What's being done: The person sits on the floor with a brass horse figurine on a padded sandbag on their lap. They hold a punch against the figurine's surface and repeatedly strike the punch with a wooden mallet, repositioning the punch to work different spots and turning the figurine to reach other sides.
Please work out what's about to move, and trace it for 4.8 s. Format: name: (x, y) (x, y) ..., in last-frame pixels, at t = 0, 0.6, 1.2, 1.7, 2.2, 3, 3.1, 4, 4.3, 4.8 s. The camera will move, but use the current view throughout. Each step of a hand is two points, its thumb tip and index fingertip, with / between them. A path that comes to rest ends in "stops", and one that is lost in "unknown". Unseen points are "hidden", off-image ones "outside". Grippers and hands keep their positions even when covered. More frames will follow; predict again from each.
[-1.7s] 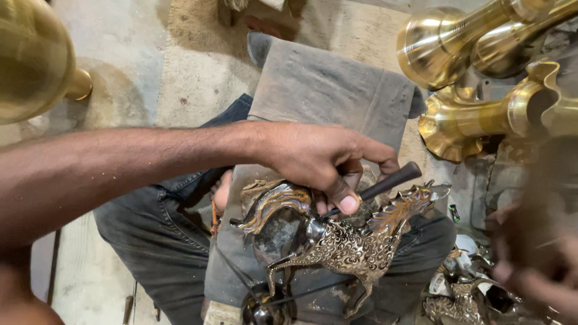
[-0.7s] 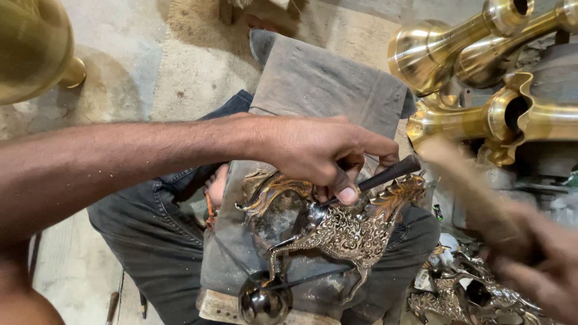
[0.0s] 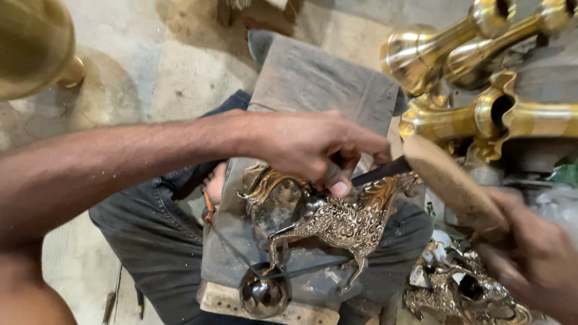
dark metal punch: (368, 176) (360, 171) (358, 170) (358, 169) (356, 166) (357, 174) (358, 178) (353, 182) stops
flat wooden mallet stick: (459, 191) (474, 154) (477, 159) (477, 162) (487, 153) (556, 148) (559, 150) (569, 163) outside outside
left hand: (352, 195)/(387, 167) (351, 182)/(388, 141) (347, 182)/(378, 149) (346, 184)/(378, 145) (345, 184)/(377, 139) (348, 191)/(384, 144) (349, 194)/(384, 153) (337, 186)/(379, 153) (337, 186)/(381, 162) (333, 187)/(359, 177)
right hand: (488, 240)/(492, 205) (473, 197)/(486, 165) (476, 185)/(493, 161) (479, 183)/(497, 163) (489, 175)/(518, 157) (502, 175)/(531, 167) (500, 173)/(530, 167) (510, 182)/(554, 173) (511, 187)/(563, 179) (513, 187)/(568, 188)

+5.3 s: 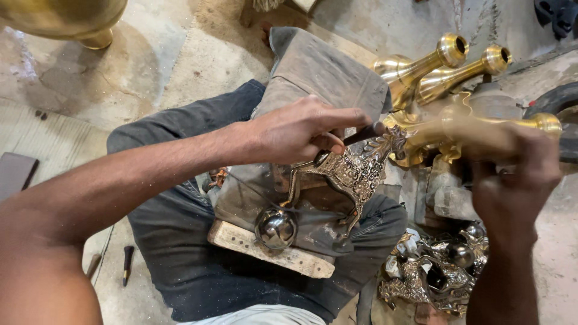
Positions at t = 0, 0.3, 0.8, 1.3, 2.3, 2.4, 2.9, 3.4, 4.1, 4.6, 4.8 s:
dark metal punch: (354, 139) (355, 134) (353, 139) (350, 147) (346, 154) (347, 150) (347, 155) (350, 159) (350, 159) (354, 164) (356, 162)
flat wooden mallet stick: (483, 135) (506, 131) (477, 140) (458, 145) (443, 155) (461, 147) (450, 164) (443, 182) (477, 181) (452, 195) (502, 223)
left hand: (340, 143)/(371, 125) (339, 135)/(370, 125) (340, 142)/(366, 131) (345, 154)/(376, 134) (341, 156)/(374, 143) (339, 154)/(371, 140) (336, 159)/(374, 142) (342, 165)/(372, 150) (346, 166)/(383, 152) (345, 166)/(384, 161) (343, 165)/(381, 154)
right hand: (469, 144)/(506, 130) (478, 147)/(508, 139) (491, 155)/(513, 137) (492, 161)/(509, 144) (484, 165)/(507, 146) (482, 166)/(504, 151) (481, 179)/(496, 166) (455, 191)/(481, 181) (452, 207)/(472, 202) (441, 215)/(459, 217) (436, 218)/(460, 208)

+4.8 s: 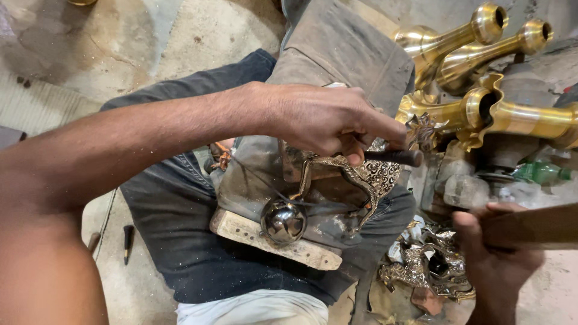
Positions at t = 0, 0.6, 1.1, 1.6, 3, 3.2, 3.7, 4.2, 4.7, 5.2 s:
dark metal punch: (377, 155) (377, 160) (376, 168) (376, 171) (371, 176) (370, 177) (368, 174) stops
flat wooden mallet stick: (528, 228) (443, 207) (434, 212) (471, 240) (443, 235) (404, 223) (471, 246) stops
left hand: (362, 158)/(407, 148) (360, 160)/(408, 156) (358, 171)/(402, 169) (359, 169)/(396, 169) (352, 166)/(368, 172) (347, 166)/(365, 171) (347, 167)/(370, 172) (346, 167)/(362, 170) (349, 170)/(372, 172) (343, 169)/(381, 168)
right hand: (454, 216)/(482, 207) (426, 219)/(466, 209) (404, 225)/(437, 215) (393, 236)/(424, 226) (384, 243)/(410, 231) (381, 244)/(405, 229) (401, 247)/(422, 231) (382, 240)/(404, 230) (379, 242)/(406, 228) (393, 245)/(414, 231)

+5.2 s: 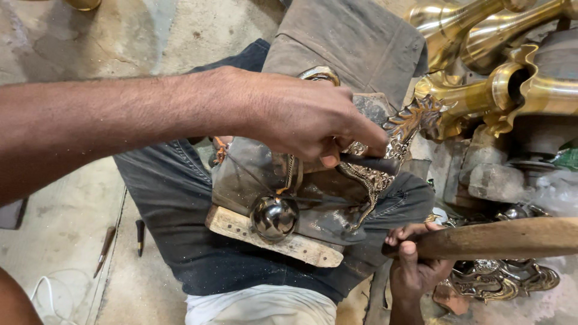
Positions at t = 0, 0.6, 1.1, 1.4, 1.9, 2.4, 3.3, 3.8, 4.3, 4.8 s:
dark metal punch: (358, 161) (356, 158) (354, 159) (365, 85) (364, 149) (365, 147) (367, 135) (364, 133) (366, 128) (367, 122)
flat wooden mallet stick: (492, 239) (482, 232) (451, 220) (476, 194) (457, 162) (484, 171) (485, 159) (439, 147) (503, 129) (495, 126)
left hand: (332, 159)/(375, 156) (329, 160)/(366, 154) (330, 167)/(361, 158) (362, 112)/(394, 68) (332, 156)/(388, 136) (333, 152)/(388, 137) (345, 147)/(396, 124) (350, 143)/(400, 111) (358, 144)/(396, 110) (353, 133)/(394, 103)
right hand: (402, 241)/(426, 225) (392, 233)/(415, 217) (385, 235)/(406, 218) (407, 236)/(435, 222) (441, 234)/(487, 207) (439, 245)/(482, 205) (463, 233)/(499, 196) (462, 227)/(515, 179) (482, 225)/(528, 173) (482, 216)/(527, 165)

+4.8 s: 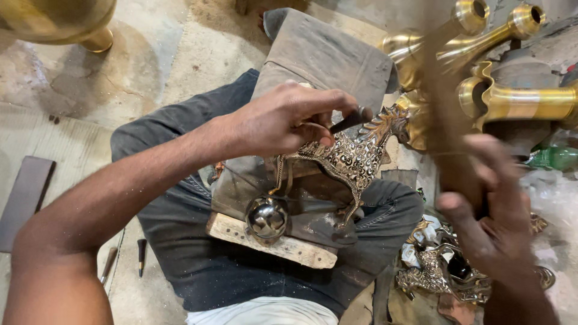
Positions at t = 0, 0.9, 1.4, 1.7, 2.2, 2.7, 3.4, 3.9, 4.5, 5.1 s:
dark metal punch: (341, 125) (343, 115) (346, 112) (349, 107) (354, 103) (358, 107) (364, 104) (364, 104) (362, 105) (357, 105)
flat wooden mallet stick: (447, 122) (445, 122) (408, 100) (442, 95) (477, 80) (458, 102) (450, 108) (417, 100) (468, 92) (412, 114)
left hand: (331, 136)/(361, 108) (338, 128)/(367, 92) (343, 134)/(370, 92) (346, 127)/(373, 88) (350, 129)/(370, 88) (351, 130)/(380, 87) (358, 122)/(379, 95) (355, 121)/(377, 100) (353, 119)/(374, 107) (349, 116)/(371, 106)
right hand: (448, 200)/(477, 152) (457, 172)/(472, 123) (462, 166)/(478, 113) (457, 167)/(470, 129) (456, 148)/(473, 102) (448, 153)/(453, 121) (454, 164)/(460, 131) (451, 152)/(456, 117) (455, 155)/(459, 121) (453, 162)/(449, 130)

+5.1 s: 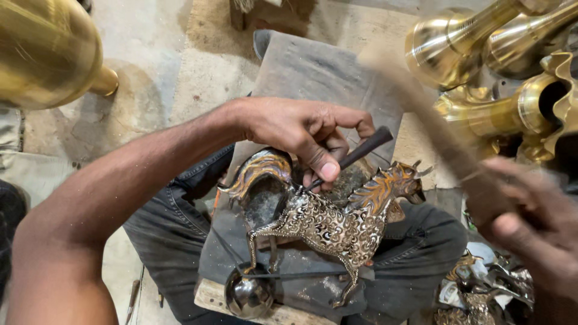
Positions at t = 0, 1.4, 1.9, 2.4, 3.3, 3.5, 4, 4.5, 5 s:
engraved brass horse figurine: (325, 224) (325, 224) (325, 224) (325, 224) (296, 292) (258, 285) (214, 270) (243, 214) (303, 181)
dark metal punch: (350, 159) (340, 154) (333, 143) (231, 123) (46, 296) outside outside (230, 298) (371, 275)
flat wooden mallet stick: (443, 144) (410, 120) (415, 116) (402, 242) (406, 277) stops
worn grey support slab: (307, 192) (307, 192) (307, 192) (307, 192) (325, 213) (324, 222) (317, 194) (351, 240) (351, 240)
left hand: (335, 180)/(373, 153) (329, 169)/(359, 148) (319, 160)/(339, 132) (232, 133)/(244, 144) (116, 311)/(102, 290) outside/(56, 303) outside/(44, 321) outside (370, 293)/(354, 279)
right hand: (503, 218)/(500, 166) (496, 173)/(467, 127) (493, 183)/(469, 139) (406, 265)/(420, 242) (350, 240)/(355, 157) (339, 242)/(321, 146) (325, 210)/(372, 131) (298, 297)/(300, 277) (340, 306)/(348, 300)

